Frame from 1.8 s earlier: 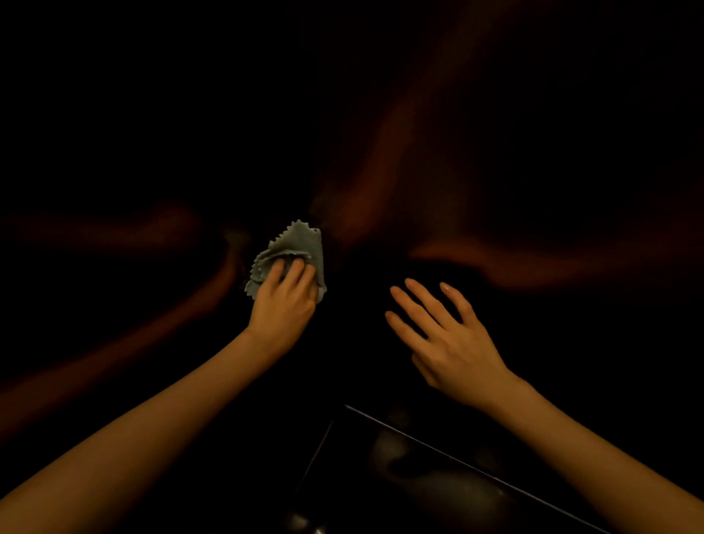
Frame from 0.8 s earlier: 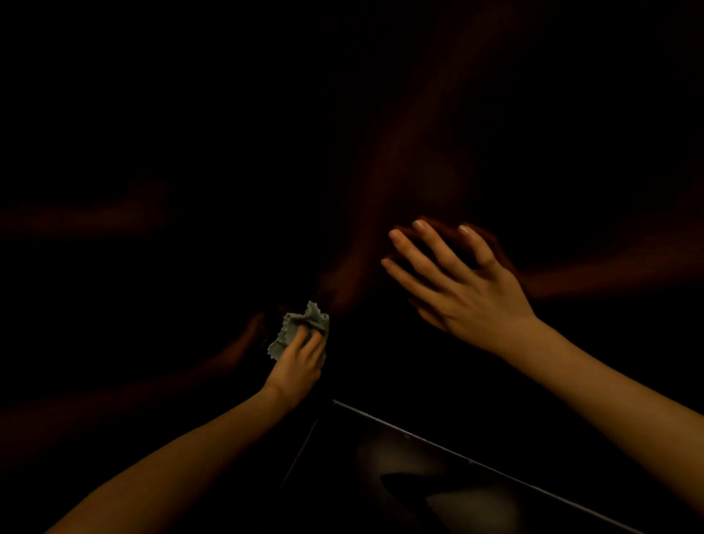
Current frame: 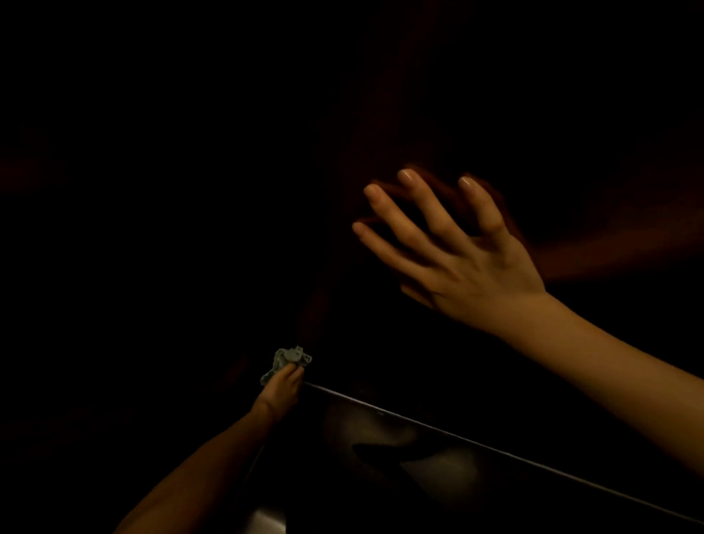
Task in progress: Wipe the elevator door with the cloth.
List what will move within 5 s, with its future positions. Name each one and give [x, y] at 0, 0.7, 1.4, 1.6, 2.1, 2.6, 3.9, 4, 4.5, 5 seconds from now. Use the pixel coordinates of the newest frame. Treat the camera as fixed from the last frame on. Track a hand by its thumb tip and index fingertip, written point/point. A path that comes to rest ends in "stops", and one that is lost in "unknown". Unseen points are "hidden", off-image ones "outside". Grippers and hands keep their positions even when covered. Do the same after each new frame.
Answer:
light blue cloth: [287, 361] [264, 315] [413, 388] [478, 430] [547, 514] [684, 448] outside outside hidden hidden
left hand: [290, 391]/[304, 371] [276, 354]/[294, 332] [408, 393]/[411, 379] [482, 432]/[485, 420] [546, 497]/[555, 486] [473, 427]/[487, 420] [493, 376]/[535, 321] [559, 352]/[603, 284] unknown
right hand: [402, 265]/[365, 215] [410, 265]/[376, 205] [543, 434]/[530, 420] [564, 483]/[568, 456] [579, 521]/[553, 479] [692, 470]/outside outside outside unknown

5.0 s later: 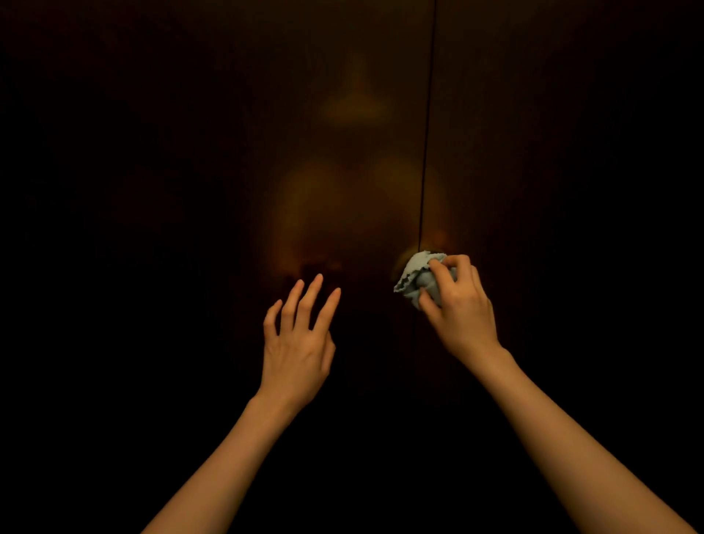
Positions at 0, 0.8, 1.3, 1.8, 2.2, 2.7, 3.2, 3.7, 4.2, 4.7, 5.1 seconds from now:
light blue cloth: [421, 277] [431, 41] outside outside outside outside outside [432, 13] [433, 168] [420, 286] [412, 362]
left hand: [323, 341]/[329, 292] [331, 170]/[329, 118] [329, 90]/[322, 35] [319, 64]/[321, 28] [322, 12]/outside [314, 6]/outside [302, 7]/outside [304, 5]/outside [330, 151]/[334, 96] [322, 289]/[326, 255] [326, 359]/[328, 335]
right hand: [423, 295]/[432, 267] [434, 53]/[450, 22] outside outside outside outside outside [442, 52]/[439, 2] [431, 200]/[433, 161] [418, 305]/[420, 279] [417, 383]/[412, 357]

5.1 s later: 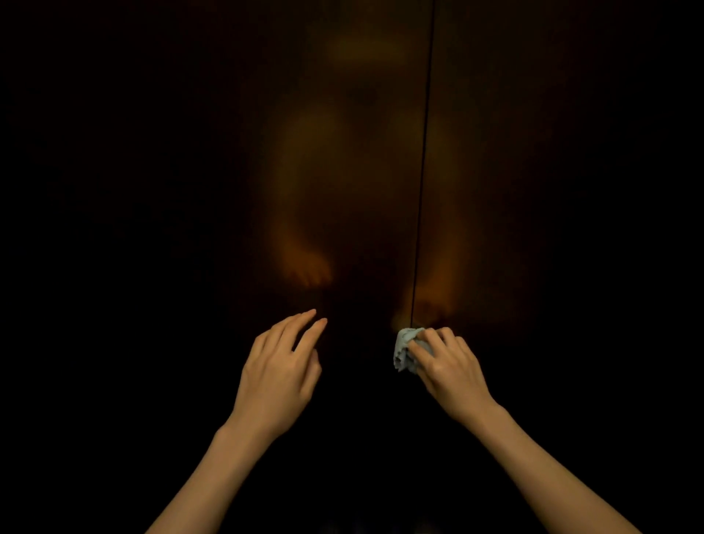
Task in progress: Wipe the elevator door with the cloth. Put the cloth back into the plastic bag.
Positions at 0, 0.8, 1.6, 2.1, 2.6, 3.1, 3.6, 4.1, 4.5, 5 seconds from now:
light blue cloth: [410, 348] [367, 493] outside outside outside outside outside outside outside hidden
left hand: [314, 352]/[319, 323] [252, 503]/[264, 484] outside outside outside outside outside outside outside outside
right hand: [415, 370]/[411, 343] [359, 447]/[369, 475] outside outside outside outside outside outside outside unknown

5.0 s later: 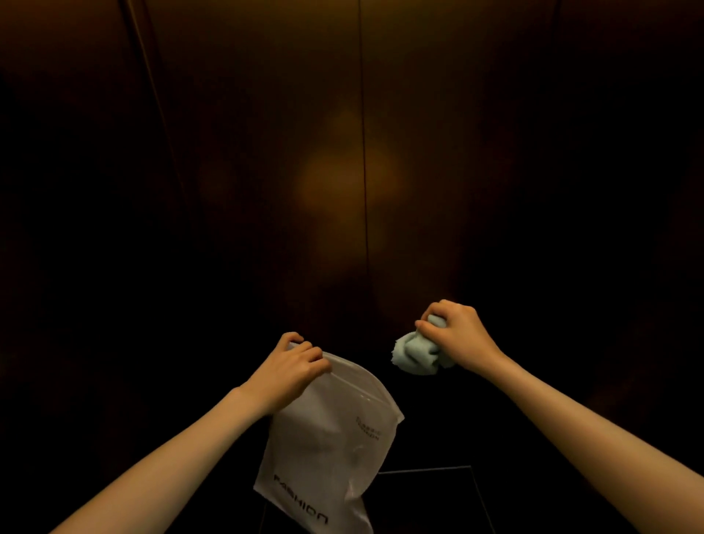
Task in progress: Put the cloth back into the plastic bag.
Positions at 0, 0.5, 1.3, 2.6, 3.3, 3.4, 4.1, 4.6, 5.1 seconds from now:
light blue cloth: [419, 351] [439, 327] [400, 391] [427, 372] [390, 317] [385, 328] [344, 423] [349, 404] [344, 389]
translucent plastic zip bag: [328, 440] [360, 402] [279, 400] [345, 361] [325, 423] [330, 422] [335, 399] [325, 395] [318, 386]
left hand: [302, 379]/[319, 375] [334, 347]/[346, 341] [322, 320]/[322, 318] [283, 326]/[283, 323] [309, 344]/[314, 356] [312, 343]/[317, 352] [326, 335]/[334, 339] [320, 321]/[326, 323] [299, 314]/[305, 316]
right hand: [414, 320]/[420, 328] [422, 276]/[444, 286] [353, 363]/[365, 370] [409, 342]/[415, 349] [403, 286]/[385, 299] [398, 295]/[387, 306] [389, 354]/[384, 354] [396, 377]/[411, 377] [375, 351]/[366, 370]

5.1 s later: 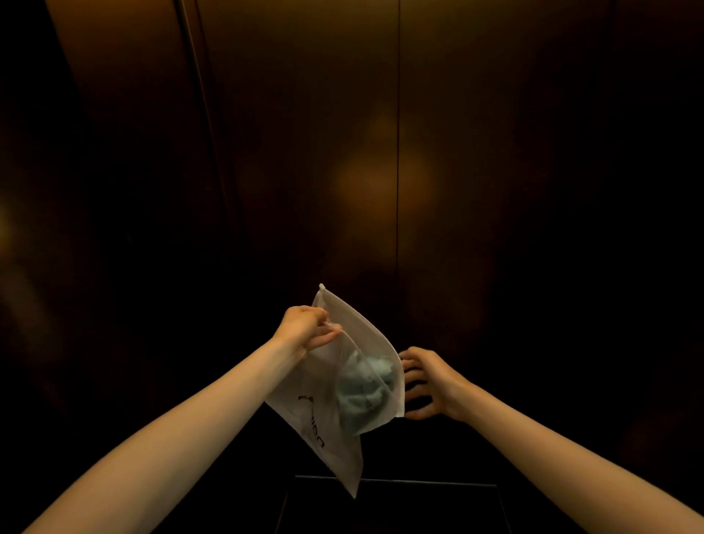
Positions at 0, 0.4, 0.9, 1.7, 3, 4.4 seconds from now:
light blue cloth: [364, 391] [351, 371] [368, 348] [361, 459] outside outside
translucent plastic zip bag: [339, 385] [330, 373] [355, 365] [368, 400] outside outside
left hand: [324, 313]/[329, 315] [319, 309]/[327, 311] [284, 313]/[274, 312] [309, 307]/[311, 317] [58, 489]/[71, 492] outside
right hand: [397, 356]/[388, 373] [397, 363]/[396, 378] [414, 304]/[400, 305] [441, 315]/[438, 316] [255, 439]/[253, 443] outside

